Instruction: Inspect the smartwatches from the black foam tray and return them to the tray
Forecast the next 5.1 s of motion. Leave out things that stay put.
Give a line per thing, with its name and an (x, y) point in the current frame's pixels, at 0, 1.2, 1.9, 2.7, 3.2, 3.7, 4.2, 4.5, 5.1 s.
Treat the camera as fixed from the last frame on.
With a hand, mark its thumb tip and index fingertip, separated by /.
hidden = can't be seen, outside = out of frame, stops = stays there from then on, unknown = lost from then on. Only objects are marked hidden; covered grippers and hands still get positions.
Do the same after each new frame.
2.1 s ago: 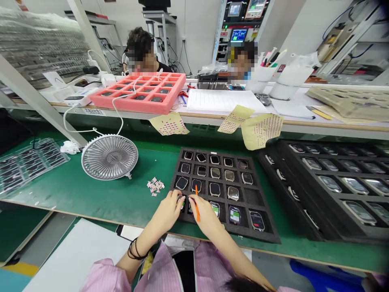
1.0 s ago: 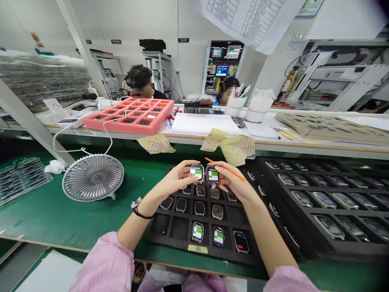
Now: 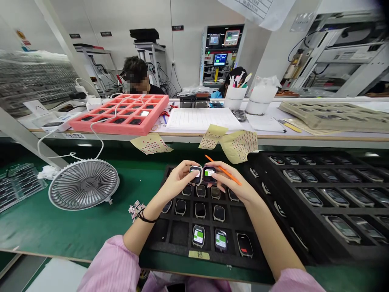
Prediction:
purple smartwatch: (209, 174) (211, 173) (210, 174) (214, 177) (215, 178) (213, 173) (217, 176) (213, 173) (212, 174)
left hand: (200, 171)/(199, 168) (202, 179)/(198, 162) (195, 167)/(197, 162) (196, 168)/(196, 169) (198, 172)/(200, 164) (195, 170)/(198, 160) (200, 171)/(199, 170) (201, 177)/(199, 165) (195, 169)/(200, 163)

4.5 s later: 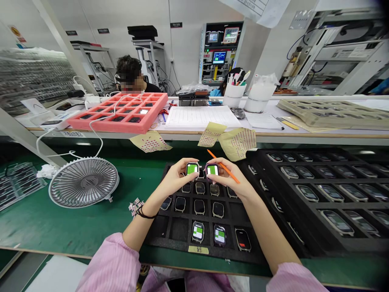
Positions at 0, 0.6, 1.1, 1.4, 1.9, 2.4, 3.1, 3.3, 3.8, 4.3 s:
orange stick tool: (224, 166) (224, 166) (224, 165) (225, 164) (218, 173) (224, 178) (225, 182) (223, 179) (265, 191) (266, 193)
silver smartwatch: (192, 170) (194, 170) (193, 168) (193, 168) (200, 179) (202, 182) stops
purple smartwatch: (212, 170) (211, 170) (210, 168) (212, 168) (207, 176) (210, 176) (211, 181) stops
left hand: (200, 174)/(198, 163) (194, 166)/(199, 160) (199, 177)/(197, 156) (199, 178)/(197, 157) (199, 182)/(207, 170) (203, 185)/(210, 169) (207, 189)/(214, 174) (207, 188)/(214, 173) (201, 189)/(209, 171) (201, 189)/(209, 171)
right hand: (208, 176)/(208, 166) (213, 166)/(207, 163) (210, 175)/(207, 160) (215, 164)/(209, 161) (205, 173)/(199, 166) (208, 181)/(199, 169) (205, 190)/(199, 172) (208, 190)/(202, 169) (257, 186)/(227, 193) (252, 187)/(228, 192)

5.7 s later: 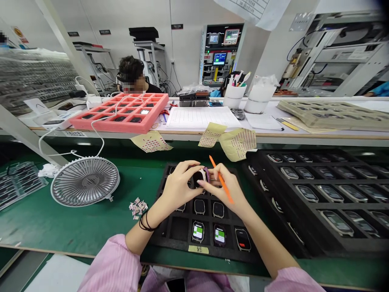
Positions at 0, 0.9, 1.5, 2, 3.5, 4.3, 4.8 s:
orange stick tool: (221, 179) (226, 177) (235, 174) (245, 189) (229, 235) (231, 231) (239, 197)
silver smartwatch: (201, 176) (202, 175) (196, 167) (175, 197) (160, 224) stops
purple smartwatch: (207, 175) (208, 174) (216, 169) (230, 185) (239, 211) stops
silver smartwatch: (198, 231) (198, 231) (198, 231) (198, 231) (198, 231) (199, 229) (207, 193)
purple smartwatch: (219, 235) (219, 235) (219, 235) (219, 235) (219, 235) (220, 232) (224, 199)
left hand: (198, 183)/(205, 169) (209, 184)/(211, 165) (200, 177)/(198, 159) (176, 203)/(181, 189) (204, 224)/(201, 225) (199, 219)/(204, 219) (212, 198)/(214, 179)
right hand: (199, 183)/(217, 180) (209, 175)/(222, 178) (219, 168)/(230, 177) (228, 183)/(242, 194) (221, 228)/(220, 229) (223, 223)/(219, 224) (224, 204)/(222, 190)

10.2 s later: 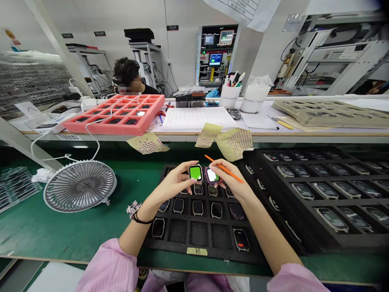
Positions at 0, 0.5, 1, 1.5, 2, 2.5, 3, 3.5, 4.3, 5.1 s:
orange stick tool: (224, 169) (224, 168) (225, 168) (223, 169) (220, 174) (221, 177) (222, 182) (223, 183) (279, 200) (270, 201)
silver smartwatch: (195, 173) (194, 171) (192, 172) (192, 170) (200, 178) (198, 181) (199, 185) (201, 190) (199, 188) (202, 192)
purple smartwatch: (212, 174) (211, 172) (215, 173) (210, 172) (208, 173) (205, 176) (205, 180) (207, 185) (206, 185) (209, 188)
left hand: (199, 180)/(200, 162) (197, 176)/(197, 159) (199, 178)/(197, 162) (199, 183)/(196, 159) (201, 184)/(205, 169) (196, 184)/(204, 170) (200, 188)/(208, 172) (203, 193)/(212, 177) (201, 194)/(209, 174) (204, 199)/(212, 178)
right hand: (210, 167)/(210, 168) (209, 177)/(210, 166) (210, 170)/(213, 167) (208, 181)/(210, 167) (210, 167)/(201, 167) (207, 178)/(198, 168) (205, 185)/(196, 175) (206, 194)/(198, 178) (273, 198)/(235, 194) (253, 194)/(227, 198)

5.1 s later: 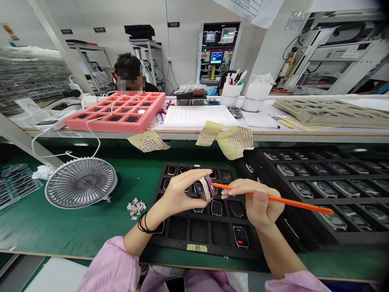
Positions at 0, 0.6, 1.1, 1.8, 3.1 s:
orange stick tool: (271, 198) (268, 200) (225, 182) (226, 179) (216, 227)
silver smartwatch: (202, 189) (204, 190) (201, 180) (200, 179) (177, 226)
purple smartwatch: (210, 186) (211, 186) (207, 177) (207, 178) (202, 223)
left hand: (205, 196)/(213, 175) (206, 197)/(215, 176) (203, 186)/(210, 168) (212, 190)/(210, 169) (180, 237)/(180, 221)
right hand: (253, 192)/(228, 195) (247, 194)/(227, 199) (203, 184)/(219, 184) (207, 177)/(223, 181) (201, 215)/(214, 228)

